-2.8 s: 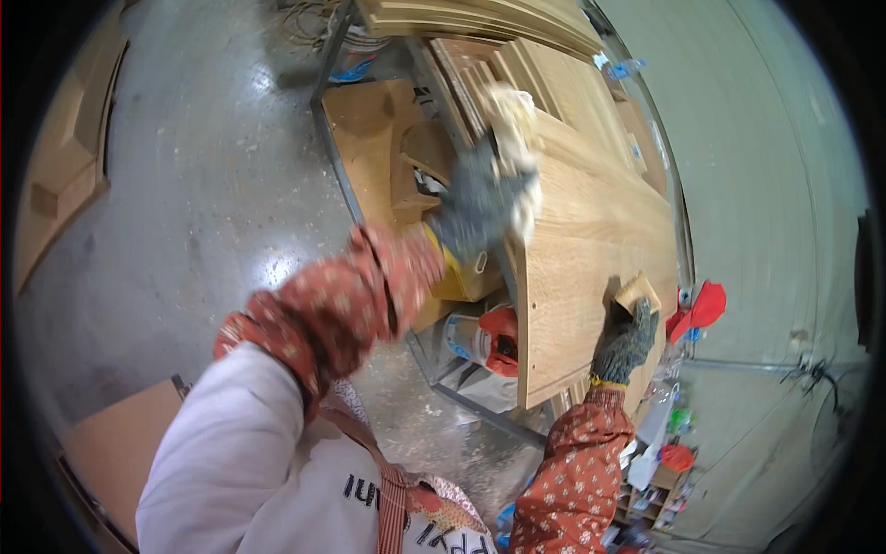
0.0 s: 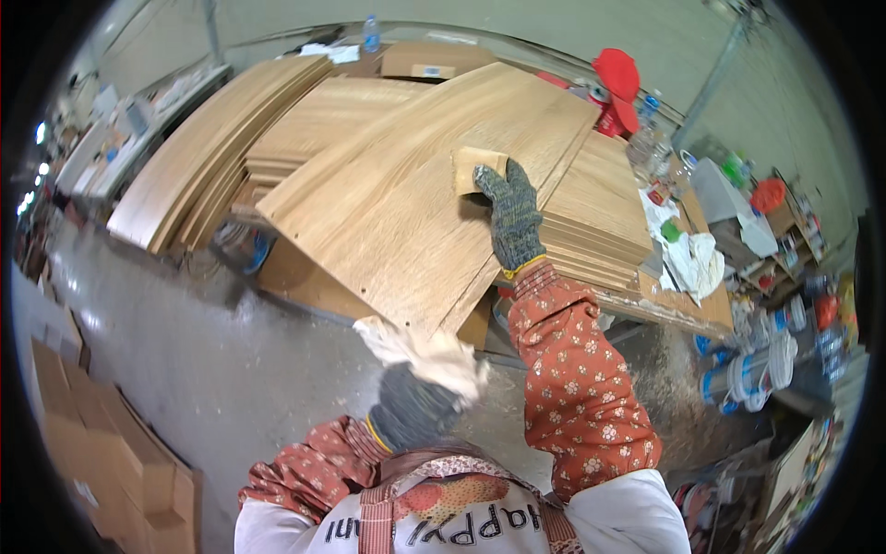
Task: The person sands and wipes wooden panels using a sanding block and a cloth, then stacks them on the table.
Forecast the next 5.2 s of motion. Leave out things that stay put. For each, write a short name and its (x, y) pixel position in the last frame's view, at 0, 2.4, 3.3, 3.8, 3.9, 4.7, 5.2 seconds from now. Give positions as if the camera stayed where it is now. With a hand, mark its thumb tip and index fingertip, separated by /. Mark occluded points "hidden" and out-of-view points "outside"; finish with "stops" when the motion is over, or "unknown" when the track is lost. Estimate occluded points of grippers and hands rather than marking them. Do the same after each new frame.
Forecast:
cream wiping cloth: (426, 356) (503, 234) (507, 98) (444, 105) (448, 98) (400, 162) (383, 196)
tan sanding block: (478, 170) (638, 264) (615, 276) (680, 250) (685, 238) (668, 258) (660, 247)
light wooden panel: (436, 187) (517, 179) (533, 232) (510, 222) (509, 216) (492, 200) (483, 187)
left hand: (461, 393)/(460, 386) (487, 247)/(490, 208) (523, 104)/(521, 101) (462, 104)/(457, 96) (462, 102)/(462, 92) (411, 172)/(407, 156) (397, 209)/(395, 194)
right hand: (482, 171)/(484, 161) (641, 276)/(647, 257) (602, 274)/(628, 281) (684, 250)/(690, 253) (688, 238)/(699, 245) (665, 263)/(681, 250) (648, 242)/(672, 233)

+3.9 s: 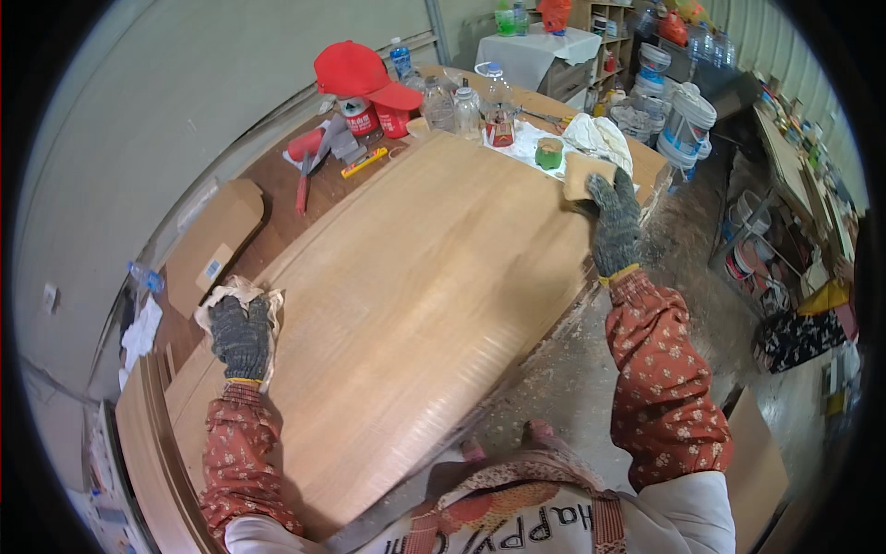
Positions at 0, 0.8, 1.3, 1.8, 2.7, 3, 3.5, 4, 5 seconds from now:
cream wiping cloth: (244, 316) (306, 467) (334, 491) (297, 534) outside outside outside outside outside
tan sanding block: (587, 177) (587, 209) (579, 221) (464, 394) outside outside (207, 489) (174, 437) outside
light wooden panel: (404, 307) (370, 324) (354, 323) stops
left hand: (257, 303)/(246, 292) (324, 463)/(301, 450) (355, 485)/(336, 474) (305, 527)/(302, 516) outside outside outside outside outside
right hand: (596, 179)/(602, 164) (590, 220)/(588, 186) (564, 232)/(575, 191) (369, 531)/(334, 525) outside outside (213, 497)/(196, 479) (181, 448)/(166, 425) outside

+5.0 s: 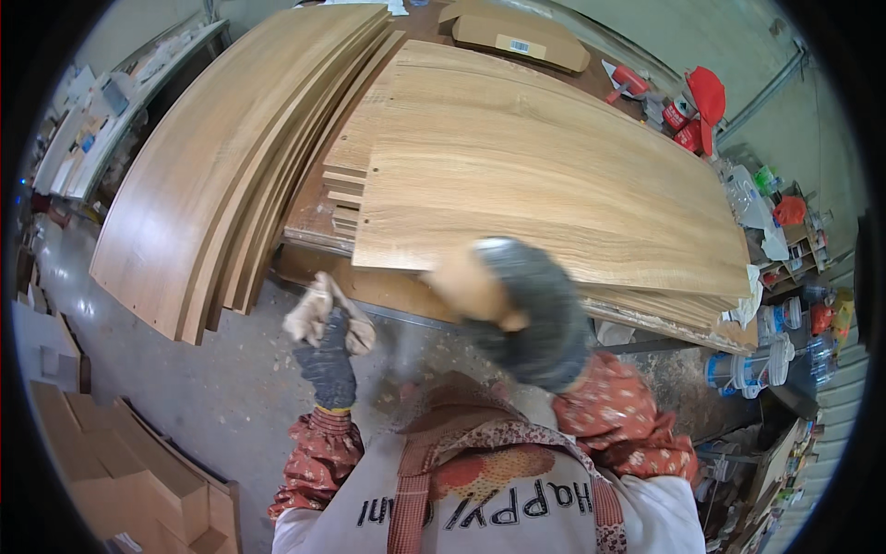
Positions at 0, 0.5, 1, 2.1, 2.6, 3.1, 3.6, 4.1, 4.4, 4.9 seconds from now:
cream wiping cloth: (327, 313) (325, 336) (602, 288) (738, 271) (607, 248) (669, 244) (686, 262) (747, 240) (697, 165) (547, 91)
tan sanding block: (468, 284) (617, 290) (743, 307) hidden hidden hidden hidden hidden hidden hidden
light wooden panel: (554, 173) (554, 173) (554, 173) (554, 173) (554, 173) (554, 173) (554, 173) (534, 222) (523, 214) (533, 220)
left hand: (348, 313)/(345, 306) (345, 313)/(331, 289) (597, 294)/(608, 297) (487, 225)/(466, 181) (449, 264)/(500, 212) (442, 255)/(514, 215) (458, 260)/(502, 231) (418, 259)/(437, 213) (386, 269)/(393, 219) (456, 266)/(421, 239)
right hand: (467, 313)/(475, 256) (613, 297)/(627, 270) (741, 305)/(753, 300) (750, 264)/(750, 259) (598, 283)/(610, 262) (645, 264)/(667, 242) (689, 274)/(699, 260) (766, 244)/(768, 239) (699, 178)/(703, 162) (548, 97)/(539, 71)

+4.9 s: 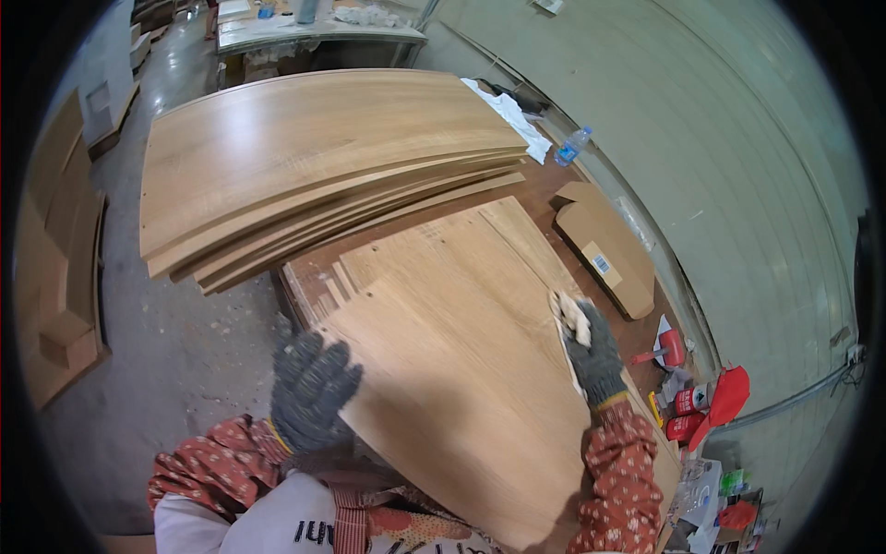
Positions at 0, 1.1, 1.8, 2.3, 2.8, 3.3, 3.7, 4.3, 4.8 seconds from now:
cream wiping cloth: (572, 327) hidden hidden hidden (263, 327) (244, 272) (262, 301) (273, 244) (249, 197)
light wooden panel: (491, 409) (524, 417) (480, 379) (345, 274) (249, 223) (268, 180) (309, 161) (342, 140) (342, 140)
left hand: (360, 412)/(353, 373) (328, 367)/(347, 347) (294, 389)/(319, 362) (107, 279)/(127, 253) (76, 339)/(84, 326) (95, 272)/(106, 262) (149, 233)/(155, 235) (139, 197)/(138, 176) (176, 177)/(184, 149)
right hand: (568, 333)/(580, 305) (478, 523)/(508, 504) (492, 490)/(526, 470) (410, 429)/(445, 398) (263, 317)/(279, 280) (248, 285)/(245, 253) (256, 296)/(264, 293) (231, 236)/(250, 209) (244, 222)/(249, 183)

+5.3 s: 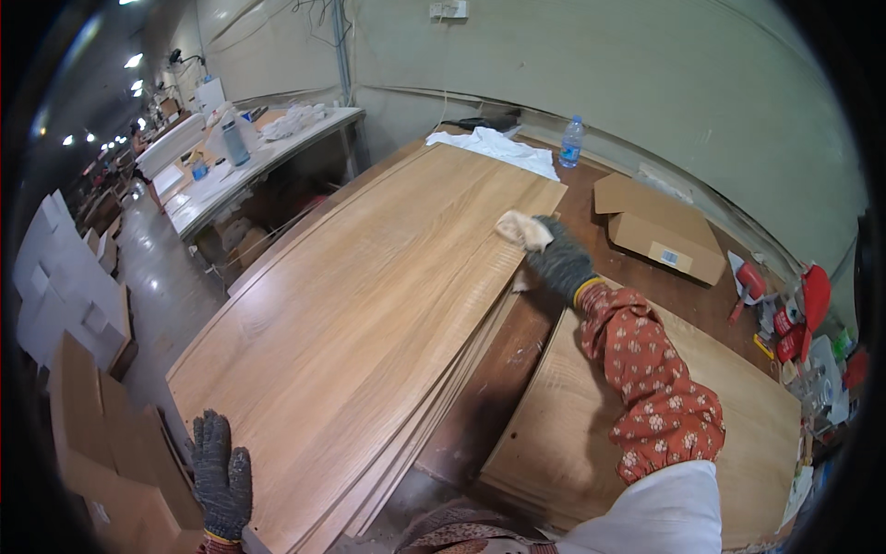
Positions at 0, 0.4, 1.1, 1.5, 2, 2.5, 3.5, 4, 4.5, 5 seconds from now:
cream wiping cloth: (523, 230) (558, 191) (674, 336) (688, 344) stops
tan sanding block: hidden hidden hidden hidden (792, 476) (775, 451) (638, 314) (507, 284) (560, 192) (580, 190)
left hand: (239, 458)/(221, 425) (230, 458)/(216, 428) (229, 431)/(214, 407) outside/(416, 521) outside/(734, 540) unknown
right hand: (528, 249)/(534, 223) (560, 194)/(570, 197) (687, 382)/(712, 349) (724, 507)/(738, 489) (784, 503)/(786, 499) (779, 465)/(788, 456) (635, 341)/(655, 288) (510, 289)/(506, 272) (564, 197)/(573, 175) (587, 198)/(594, 167)

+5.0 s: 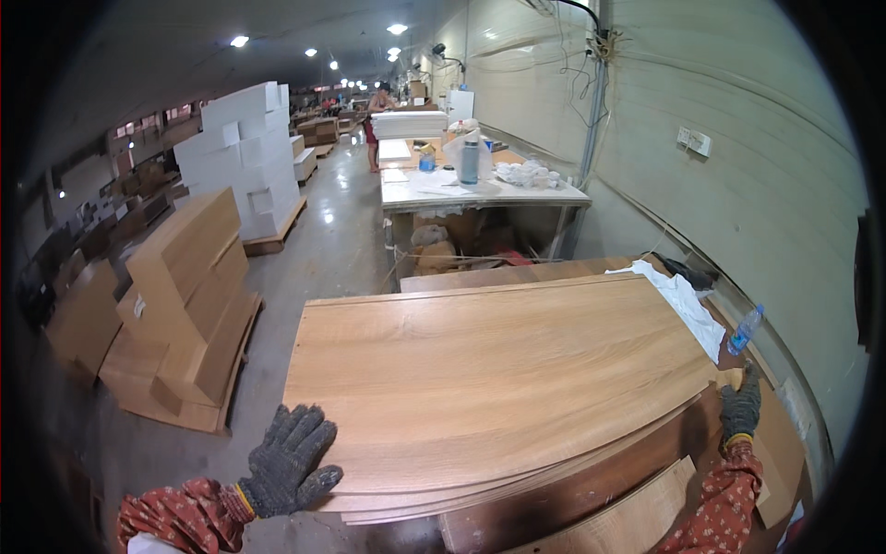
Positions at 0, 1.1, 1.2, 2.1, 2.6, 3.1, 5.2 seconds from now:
light wooden panel: (505, 381) (487, 392) (495, 395) (492, 434) (450, 406) (434, 400) (459, 210)
bunch of light wooden panels: (526, 481) (469, 488) (462, 490) (475, 450) (429, 432) (426, 415) (417, 295)
left hand: (336, 475)/(326, 430) (333, 292)/(331, 291) (337, 299)/(336, 297) (304, 417)/(316, 409) (230, 355)/(252, 356) (206, 334)/(226, 344) (76, 264)/(86, 255)
right hand: (730, 389)/(750, 363) outside outside outside/(453, 537) outside/(338, 545) (649, 401)/(674, 389) (733, 344)/(731, 325)

